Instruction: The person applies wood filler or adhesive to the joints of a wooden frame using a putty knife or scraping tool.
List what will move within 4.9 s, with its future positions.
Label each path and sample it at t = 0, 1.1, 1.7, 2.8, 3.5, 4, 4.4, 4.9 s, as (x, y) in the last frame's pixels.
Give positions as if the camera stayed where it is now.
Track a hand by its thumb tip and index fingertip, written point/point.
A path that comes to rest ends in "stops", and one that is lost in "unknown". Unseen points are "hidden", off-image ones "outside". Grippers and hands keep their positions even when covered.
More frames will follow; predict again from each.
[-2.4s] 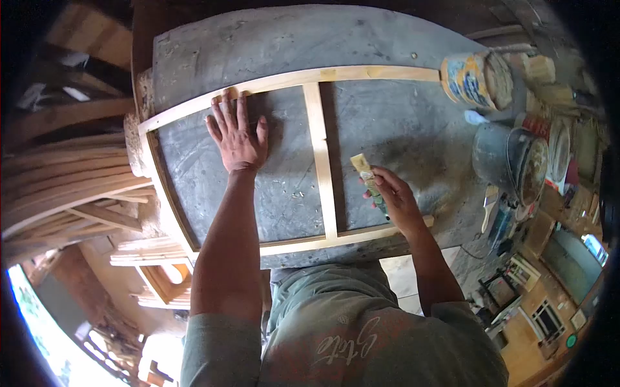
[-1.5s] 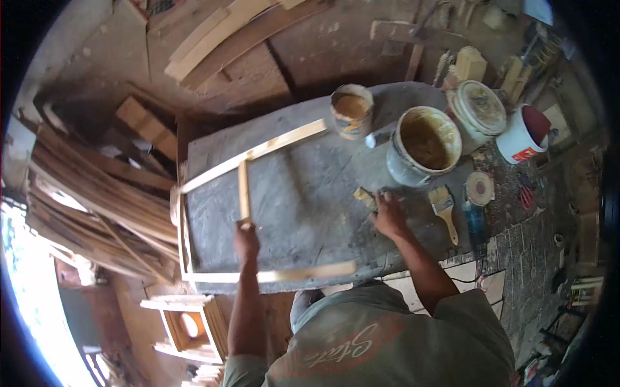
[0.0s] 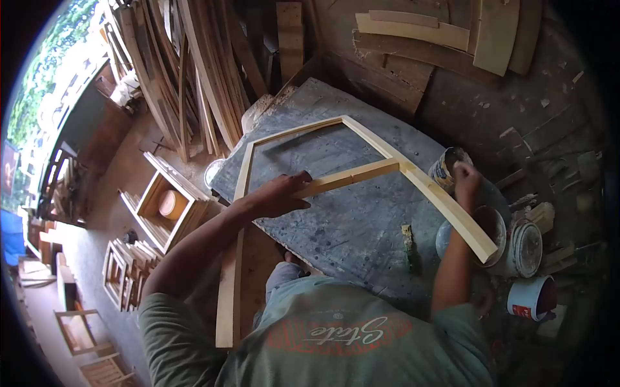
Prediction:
light wooden frame with crossbar: (325, 183) (314, 190) (315, 189) (315, 189) (315, 188) (325, 184) (337, 177) (321, 169)
left hand: (308, 207)/(309, 183) (305, 211)/(305, 187) (305, 210)/(306, 188) (305, 210)/(306, 187) (306, 209)/(306, 186) (305, 210)/(306, 186) (303, 207)/(303, 184) (299, 194)/(298, 173)
right hand: (456, 166)/(456, 166) (351, 181)/(349, 176) (353, 184)/(351, 175) (349, 184)/(348, 174) (351, 181)/(350, 173) (350, 189)/(347, 170) (408, 210)/(419, 205) (422, 198)/(428, 198)

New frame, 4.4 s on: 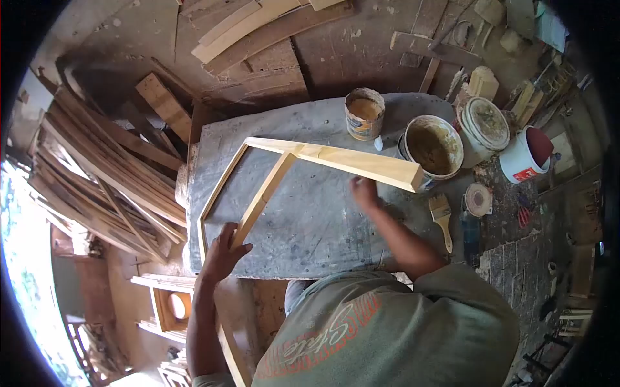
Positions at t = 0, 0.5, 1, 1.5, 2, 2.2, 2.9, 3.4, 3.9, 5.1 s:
light wooden frame with crossbar: (257, 205) (238, 210) (229, 215) (228, 219) (228, 219) (229, 218) (228, 219) (228, 219) (227, 216) (143, 202)
small white glue bottle: (379, 144) (369, 152) (245, 187) (244, 178) (244, 179) (246, 178) (246, 178) (249, 177) (330, 173) (374, 155)
left hand: (251, 248)/(238, 229) (237, 241)/(226, 224) (233, 240)/(222, 222) (234, 240)/(223, 222) (234, 240)/(223, 222) (235, 240)/(224, 222) (234, 240)/(224, 223) (233, 239)/(224, 221) (232, 239)/(222, 220) (162, 223)/(157, 214)
right hand: (349, 176)/(355, 165) (357, 155)/(362, 151) (254, 186)/(258, 175) (246, 174)/(255, 169) (245, 175)/(256, 169) (246, 177)/(257, 170) (245, 176)/(257, 171) (247, 176)/(255, 171) (330, 177)/(332, 169) (371, 159)/(376, 145)

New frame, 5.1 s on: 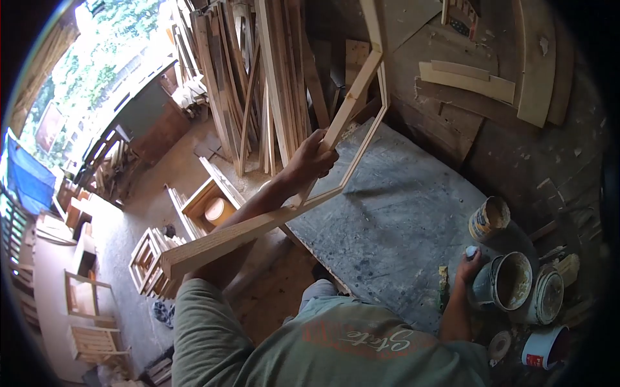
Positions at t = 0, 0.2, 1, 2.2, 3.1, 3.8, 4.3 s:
light wooden frame with crossbar: (337, 126) (326, 121) (304, 122) (395, 186) (401, 182) stops
green-handled putty knife: (444, 287) (444, 287) (444, 287) (425, 292) (399, 249) (393, 232) (390, 236)
left hand: (338, 154)/(337, 144) (330, 147)/(328, 142) (316, 143)/(310, 142) (404, 206)/(393, 196) (398, 101)/(395, 108) (402, 109)/(394, 116) (396, 116)/(393, 117)
right hand: (466, 254)/(478, 247) (465, 255)/(480, 247) (448, 275)/(455, 267) (415, 306)/(421, 294) (409, 247)/(403, 243) (387, 236)/(394, 235) (390, 231)/(396, 231)

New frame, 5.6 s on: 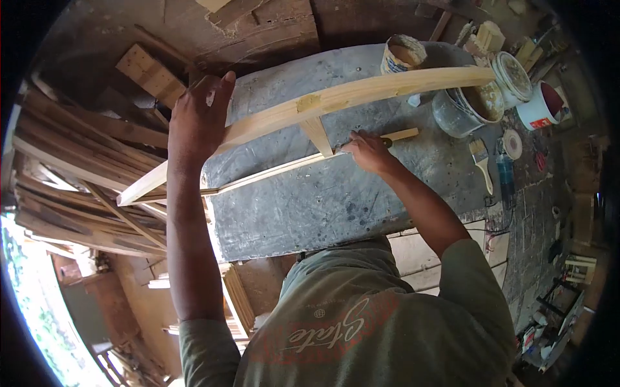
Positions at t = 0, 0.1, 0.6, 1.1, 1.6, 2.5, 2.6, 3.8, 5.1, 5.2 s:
light wooden frame with crossbar: (319, 136) (318, 135) (320, 135) (319, 138) (317, 137) (325, 130) (327, 131) (321, 128) (297, 142) (290, 143)
green-handled putty knife: (360, 146) (358, 144) (369, 144) (357, 149) (355, 145) (502, 126) (500, 124) (494, 96) (491, 74) (483, 82)
left hand: (231, 76)/(222, 88) (229, 74)/(220, 87) (228, 76)/(216, 86) (227, 79)/(219, 87) (225, 77)/(216, 86) (239, 69)/(229, 75) (236, 65)/(226, 73) (231, 69)/(223, 78) (215, 89)/(216, 98) (208, 92)/(209, 101)
right hand: (356, 150)/(346, 147) (351, 149)/(343, 149) (364, 147)/(359, 146) (358, 157)/(347, 153) (348, 150)/(346, 149) (497, 127)/(502, 114) (495, 131)/(499, 117) (499, 97)/(494, 91) (493, 80)/(493, 75) (490, 90)/(488, 86)

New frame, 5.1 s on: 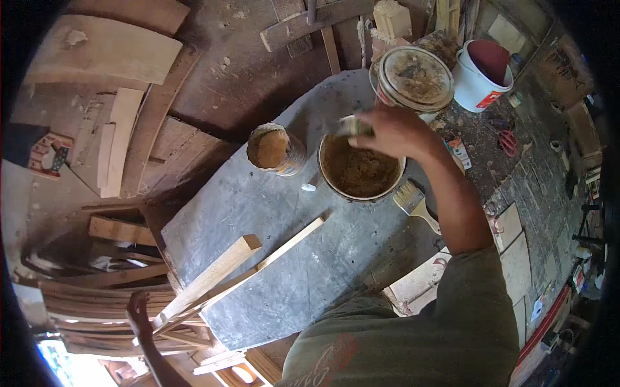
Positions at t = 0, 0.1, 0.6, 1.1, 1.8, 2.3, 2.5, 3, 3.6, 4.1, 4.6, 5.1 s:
light wooden frame with crossbar: (208, 295) (207, 294) (210, 291) (215, 278) (220, 300) (203, 282) (136, 256) (141, 258) (205, 267) (209, 278) stops
green-handled putty knife: (356, 128) (353, 143) (355, 152) (356, 162) outside outside outside (228, 381) (297, 322) (302, 315) (295, 313) (292, 319)
left hand: (140, 296)/(145, 295) (139, 295)/(145, 294) (141, 294)/(144, 293) (136, 293)/(133, 289) (174, 354)/(161, 343) (151, 344)/(146, 337) (121, 359)/(119, 354) (156, 330)/(166, 333) (227, 305)/(233, 309) (245, 319)/(260, 329) (262, 316)/(265, 325) (261, 317)/(266, 326)
right hand: (358, 141)/(364, 121) (364, 152)/(366, 141) (352, 156)/(353, 154) (369, 175)/(362, 152) outside/(217, 369) outside outside outside/(225, 369) (292, 323)/(293, 313) (305, 318)/(296, 312) (301, 316)/(292, 313) (295, 322)/(296, 317)

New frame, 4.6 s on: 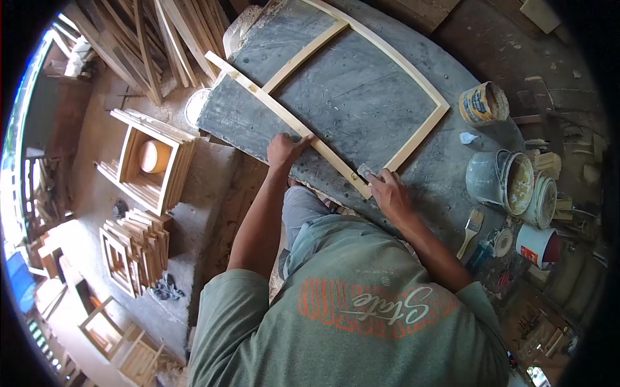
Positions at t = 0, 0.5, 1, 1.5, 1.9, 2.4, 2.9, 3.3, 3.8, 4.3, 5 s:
light wooden frame with crossbar: (303, 55) (304, 55) (304, 55) (304, 55) (304, 55) (304, 55) (304, 55) (304, 55) (305, 55) (305, 50) outside
green-handled putty knife: (372, 179) (359, 179) (348, 160) (306, 137) (305, 132) (310, 140) (272, 160) (374, 186) (440, 223) (450, 227) hidden
left hand: (313, 138)/(290, 147) (312, 138)/(290, 148) (277, 150)/(245, 128) (278, 153)/(243, 126) (277, 153)/(243, 126) (230, 157)/(225, 154) (265, 227)/(265, 231) (252, 180)/(250, 182) (328, 165)/(334, 148) (330, 166)/(334, 148) (430, 80)/(408, 49)
right hand: (373, 188)/(368, 176) (362, 186)/(361, 182) (354, 167)/(346, 155) (316, 139)/(307, 133) (310, 135)/(311, 135) (314, 147)/(315, 143) (280, 165)/(279, 160) (358, 184)/(354, 176) (435, 212)/(434, 198) (452, 216)/(451, 203) (459, 205)/(461, 194)

